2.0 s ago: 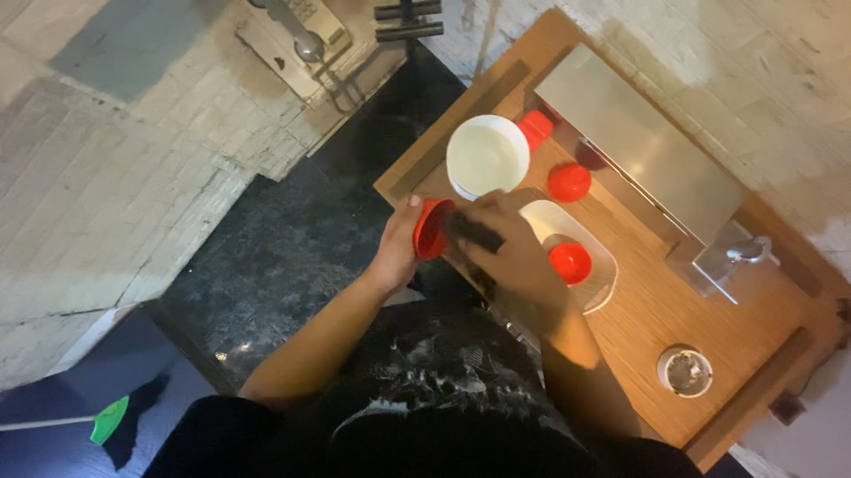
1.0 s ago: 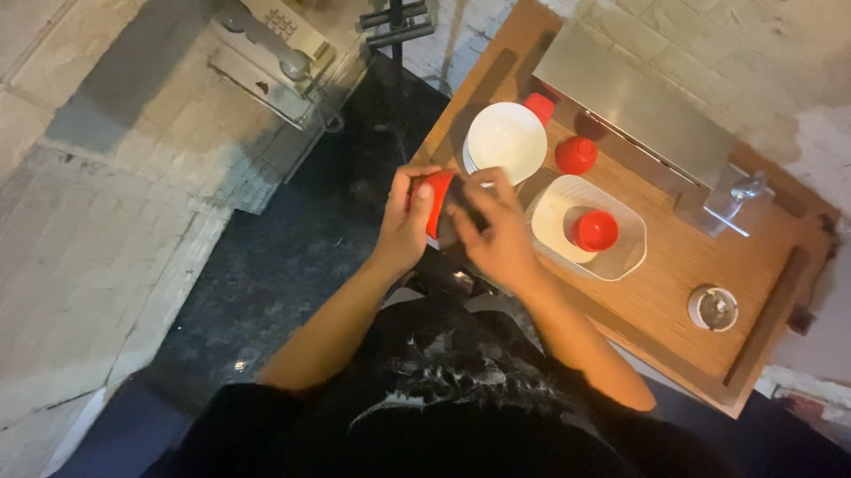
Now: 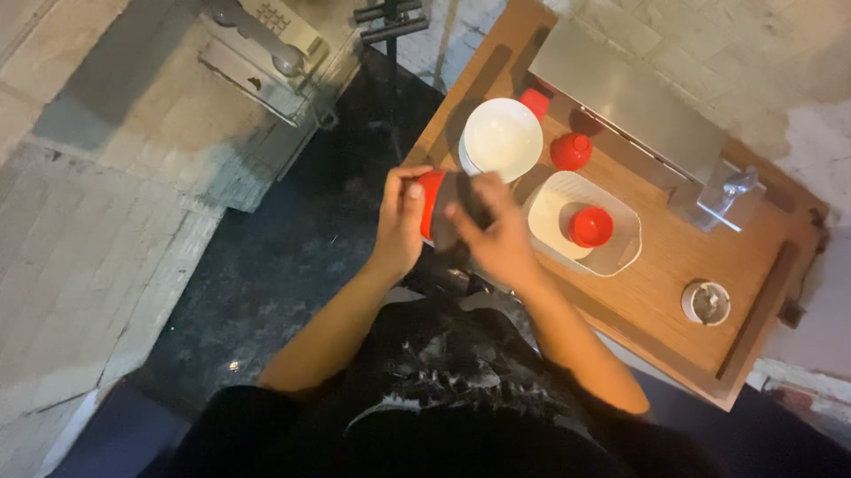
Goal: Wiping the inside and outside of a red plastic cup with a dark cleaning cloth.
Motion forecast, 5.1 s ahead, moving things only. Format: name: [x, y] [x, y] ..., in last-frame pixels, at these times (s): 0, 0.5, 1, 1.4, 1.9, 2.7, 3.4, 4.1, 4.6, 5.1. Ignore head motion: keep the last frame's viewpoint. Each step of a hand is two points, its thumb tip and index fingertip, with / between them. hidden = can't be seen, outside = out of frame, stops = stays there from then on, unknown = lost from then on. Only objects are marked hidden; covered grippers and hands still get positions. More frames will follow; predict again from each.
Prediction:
dark cleaning cloth: [453, 212] [467, 217] [495, 208] [481, 225] [490, 214] [476, 225] [464, 211] [483, 214] [511, 267] [658, 296]
red plastic cup: [429, 202] [433, 205] [436, 202] [440, 210] [455, 215] [439, 185] [449, 212] [457, 237] [502, 229] [602, 244]
left hand: [415, 184]/[428, 173] [421, 187]/[443, 169] [401, 177]/[433, 166] [431, 176]/[450, 179] [465, 223]/[476, 174] [409, 165]/[434, 149] [428, 181]/[480, 187] [448, 195]/[480, 195] [516, 261]/[496, 198] [604, 263]/[606, 221]
right hand: [448, 222]/[455, 206] [469, 224]/[476, 195] [497, 213]/[499, 186] [469, 234]/[489, 195] [489, 211]/[495, 193] [471, 217]/[484, 197] [455, 220]/[454, 186] [477, 214]/[474, 188] [513, 253]/[517, 233] [674, 284]/[677, 273]

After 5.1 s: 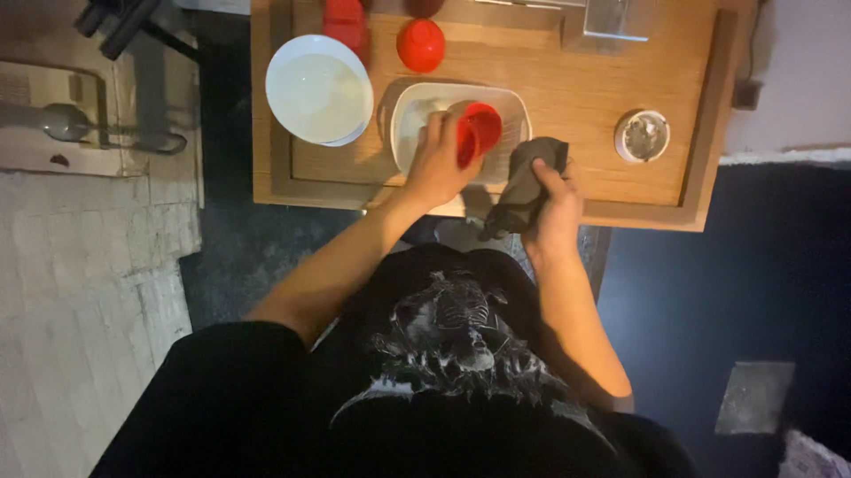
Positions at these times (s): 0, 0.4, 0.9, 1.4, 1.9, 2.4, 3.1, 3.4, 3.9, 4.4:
dark cleaning cloth: [528, 183] [562, 111] [479, 117] [481, 84] [487, 113] [389, 271] [375, 333] [390, 321] [467, 182] [450, 196]
red plastic cup: [465, 139] [492, 128] [471, 151] stops
red plastic cup: [422, 45] [422, 45] [421, 86] [427, 64] [430, 145] [367, 222] [381, 259] [392, 248] [398, 211] [384, 179]
left hand: [478, 159]/[459, 109] [509, 145]/[506, 98] [435, 85]/[411, 75] [447, 71]/[416, 18] [449, 156]/[430, 94] [346, 238]/[366, 218] [346, 287]/[366, 267] [360, 269]/[381, 254] [349, 215]/[380, 179] [373, 181]/[370, 136]
right hand: [537, 163]/[540, 145] [571, 91]/[565, 79] [462, 83]/[458, 91] [474, 63]/[463, 60] [483, 116]/[473, 75] [389, 277]/[370, 254] [370, 330]/[364, 310] [389, 314]/[380, 290] [466, 173]/[460, 145] [432, 212]/[431, 173]

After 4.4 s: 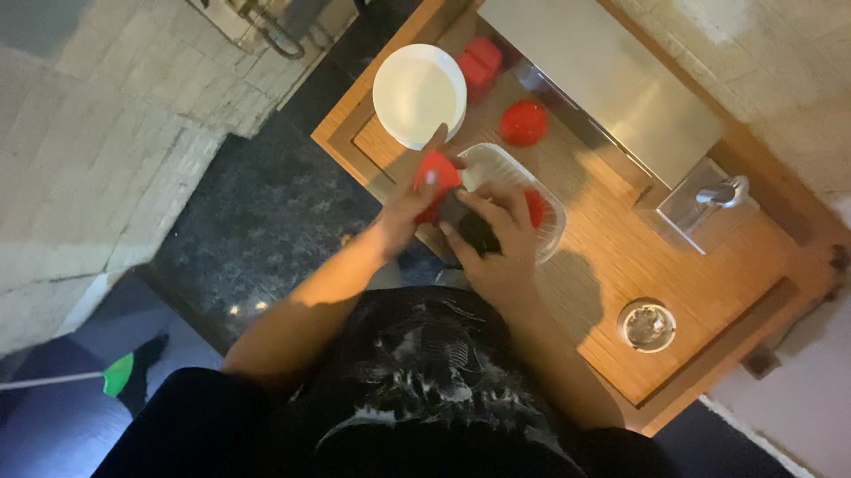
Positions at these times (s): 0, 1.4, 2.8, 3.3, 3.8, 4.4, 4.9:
dark cleaning cloth: [469, 226] [297, 120] [565, 257] [475, 211] [405, 187] [506, 230] [489, 212]
red plastic cup: [435, 181] [243, 57] [525, 237] [437, 208] [397, 211] [468, 216] [448, 206]
left hand: [413, 171]/[441, 135] [234, 88]/[207, 5] [530, 222]/[566, 210] [412, 176]/[442, 172] [383, 173]/[431, 169] [458, 195]/[479, 171] [436, 179]/[465, 180]
right hand: [447, 229]/[465, 195] [300, 86]/[323, 75] [565, 232]/[583, 223] [462, 207]/[485, 186] [393, 174]/[401, 152] [505, 218]/[519, 196] [489, 203]/[513, 183]

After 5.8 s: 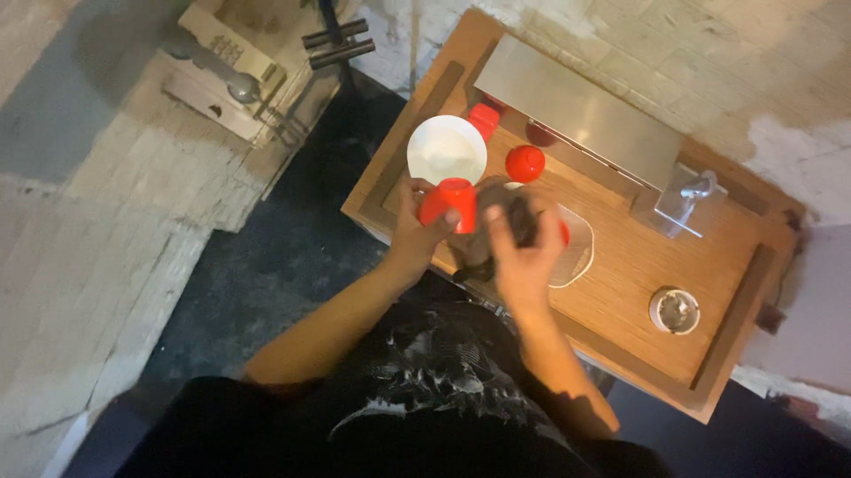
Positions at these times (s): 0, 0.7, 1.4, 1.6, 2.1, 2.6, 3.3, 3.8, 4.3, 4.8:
dark cleaning cloth: [495, 223] [506, 239] [467, 233] [474, 219] [504, 224] [478, 231] [486, 230] [446, 254] [527, 239] [640, 243]
red plastic cup: [449, 206] [466, 210] [468, 198] [460, 202] [451, 207] [436, 243] [451, 228] [427, 188] [478, 234] [584, 224]
left hand: [455, 212]/[434, 184] [457, 222]/[469, 190] [451, 186]/[467, 173] [446, 186]/[465, 182] [422, 174]/[462, 165] [446, 185]/[450, 202] [464, 223]/[464, 191] [432, 192]/[450, 196] [474, 214]/[495, 206] [579, 204]/[599, 197]
right hand: [490, 211]/[507, 204] [507, 231]/[527, 224] [460, 233]/[474, 213] [464, 222]/[477, 201] [510, 217]/[524, 202] [469, 223]/[486, 208] [484, 219]/[497, 209] [453, 239]/[455, 223] [519, 227]/[538, 216] [631, 230]/[651, 214]

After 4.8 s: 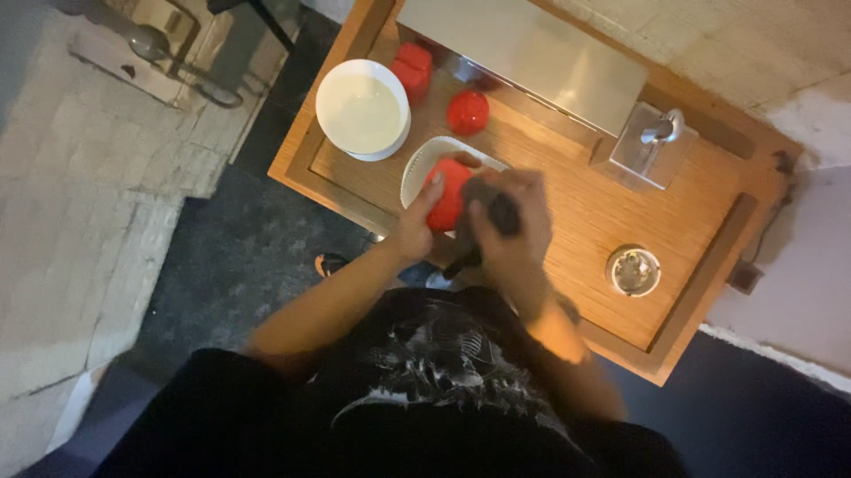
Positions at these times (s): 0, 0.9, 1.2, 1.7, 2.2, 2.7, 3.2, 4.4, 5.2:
dark cleaning cloth: [484, 218] [494, 237] [498, 233] [361, 190] [233, 192] [243, 195] [334, 216] [518, 170] [512, 157]
red plastic cup: [448, 194] [458, 183] [449, 184] [281, 183] [191, 178] [210, 155] [315, 174] [477, 189] [477, 189]
red plastic cup: [467, 113] [467, 113] [467, 113] [467, 113] [467, 113] [467, 113] [467, 113] [467, 113] [471, 141]
left hand: [436, 173]/[469, 161] [434, 159]/[473, 140] [423, 154]/[452, 152] [281, 144]/[310, 144] [214, 140]/[254, 136] [222, 137]/[252, 133] [313, 155]/[339, 155] [473, 142]/[458, 105] [480, 164]/[465, 101]
right hand: [476, 202]/[493, 183] [483, 229]/[495, 207] [498, 217]/[506, 196] [352, 181]/[376, 168] [236, 192]/[219, 163] [228, 185]/[237, 162] [331, 208]/[339, 191] [513, 139]/[504, 134] [510, 130]/[502, 119]

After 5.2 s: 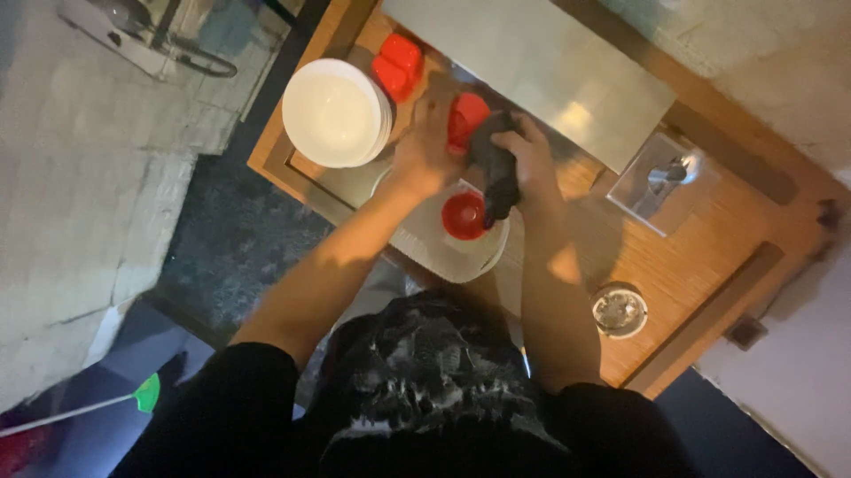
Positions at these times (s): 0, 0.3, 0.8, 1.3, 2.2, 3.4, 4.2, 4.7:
dark cleaning cloth: [496, 163] [480, 197] [303, 274] [208, 325] [205, 312] [173, 345] [209, 292] [140, 363]
red plastic cup: [465, 122] [435, 171] [364, 199] [310, 242] [303, 240] [296, 241] [264, 242] [278, 219]
left hand: [462, 164]/[450, 91] [428, 210]/[419, 139] [283, 219]/[322, 195] [201, 284]/[235, 260] [181, 282]/[213, 267] [159, 295]/[215, 271] [89, 353]/[152, 272] [117, 271]/[166, 241]
right hand: [495, 135]/[491, 116] [478, 179]/[481, 136] [305, 277]/[288, 252] [210, 337]/[194, 315] [201, 323]/[195, 303] [176, 340]/[160, 326] [210, 286]/[202, 275] [162, 343]/[133, 332]

